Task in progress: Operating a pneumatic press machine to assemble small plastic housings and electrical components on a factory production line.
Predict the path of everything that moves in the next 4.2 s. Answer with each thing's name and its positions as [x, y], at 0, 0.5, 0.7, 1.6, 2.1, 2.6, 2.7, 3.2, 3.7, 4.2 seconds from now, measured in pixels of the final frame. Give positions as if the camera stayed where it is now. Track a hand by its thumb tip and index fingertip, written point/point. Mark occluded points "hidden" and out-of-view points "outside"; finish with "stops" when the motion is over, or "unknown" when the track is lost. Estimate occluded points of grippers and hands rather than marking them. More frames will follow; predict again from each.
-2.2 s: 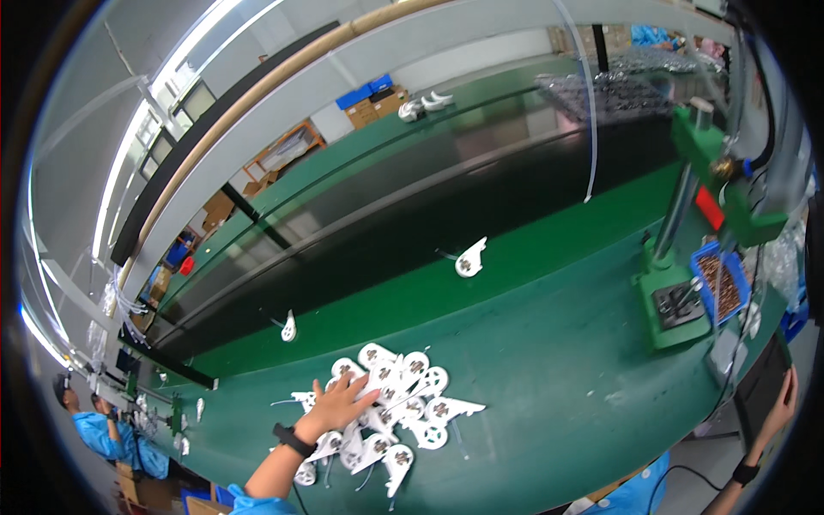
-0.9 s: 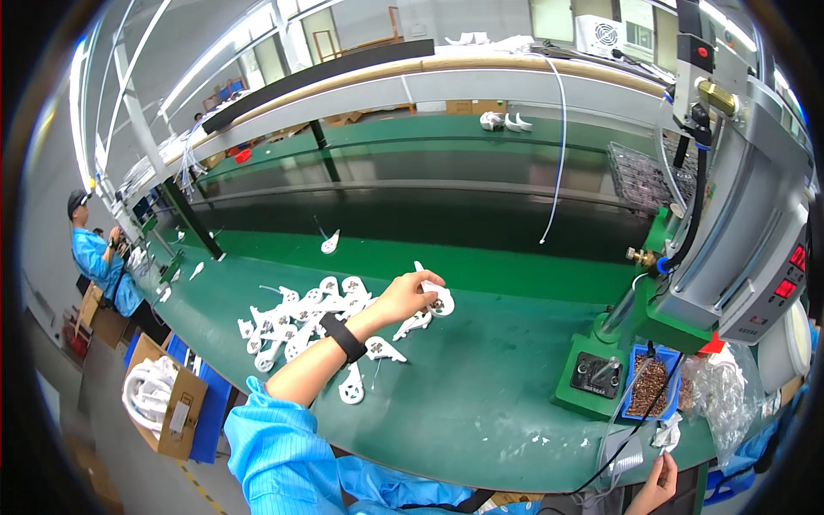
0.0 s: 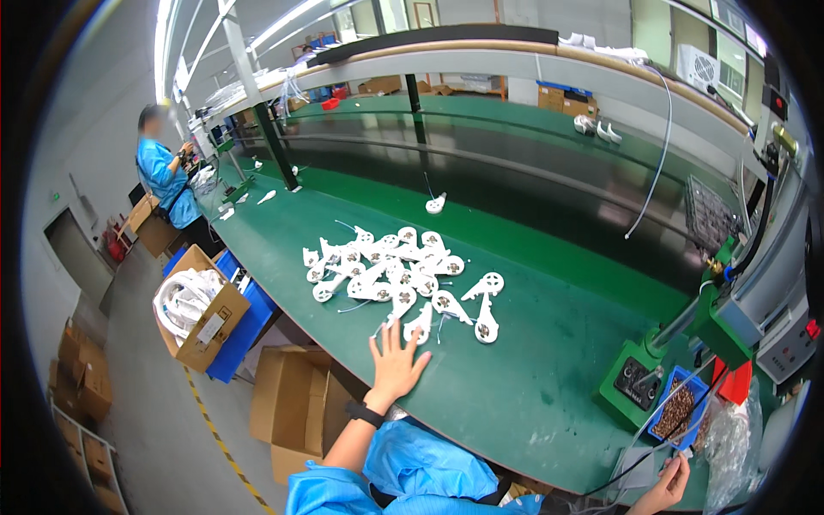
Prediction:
white plastic housing with wire: [435, 203] [435, 203] [435, 203] [435, 203] [435, 203] [435, 203] [506, 234] [506, 214] [559, 314] [685, 367]
left hand: [428, 357]/[418, 328] [451, 339]/[434, 304] [424, 346]/[410, 322] [372, 436]/[370, 417] [258, 340]/[253, 330] [494, 227]/[522, 226] [491, 232]/[515, 232] [501, 220]/[498, 209] [550, 309]/[545, 304] [651, 390]/[660, 356]
right hand: [675, 461]/[682, 455] [584, 430]/[585, 421] [559, 416]/[560, 411] [575, 404]/[582, 402] [568, 405]/[570, 401] [550, 383]/[557, 379] [553, 380]/[559, 376] [563, 377]/[569, 373] [578, 399]/[586, 392] [638, 507]/[641, 506]

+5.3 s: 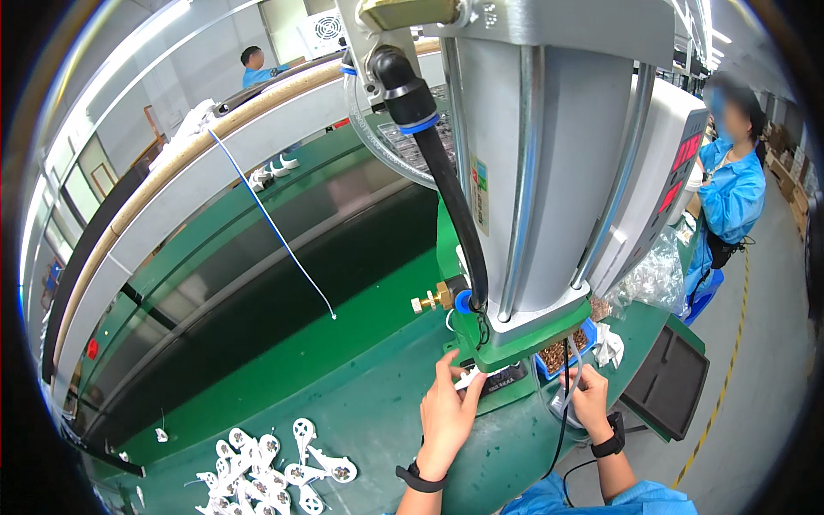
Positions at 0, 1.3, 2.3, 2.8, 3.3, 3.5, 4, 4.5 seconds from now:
white plastic housing with wire: [339, 467] [339, 467] [339, 467] [339, 467] [345, 469] [374, 434] [501, 363] [498, 365]
white plastic housing with wire: [469, 377] [494, 358] [489, 362] [395, 309] stops
left hand: [486, 375]/[457, 354] [477, 365]/[475, 367] [479, 364]/[478, 359] [396, 329]/[387, 316] [337, 463]/[332, 457] [364, 434]/[357, 432] [484, 356]/[484, 355] [483, 356]/[478, 360]
right hand: [568, 380]/[567, 376] [512, 356]/[509, 343] [554, 336]/[543, 316] [550, 328]/[545, 316] [559, 338]/[560, 334] [565, 343]/[564, 336] [584, 371]/[585, 365] [571, 378]/[573, 373]

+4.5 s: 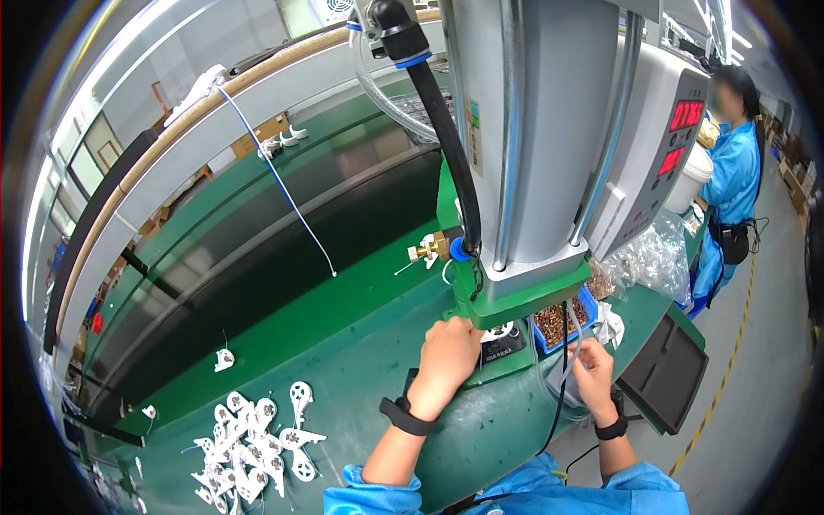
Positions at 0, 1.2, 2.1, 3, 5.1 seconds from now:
white plastic housing with wire: [496, 333] [491, 331] [490, 332] [431, 242] hidden
white plastic housing with wire: [224, 359] [224, 359] [224, 359] [224, 359] [490, 334]
left hand: [482, 324]/[477, 328] [469, 330]/[472, 331] [467, 332]/[473, 330] [409, 262]/[405, 250] [477, 332]/[478, 322]
right hand: [569, 355]/[572, 351] [517, 328]/[517, 316] [569, 335]/[573, 318] [551, 309]/[554, 301] [570, 342]/[569, 335]

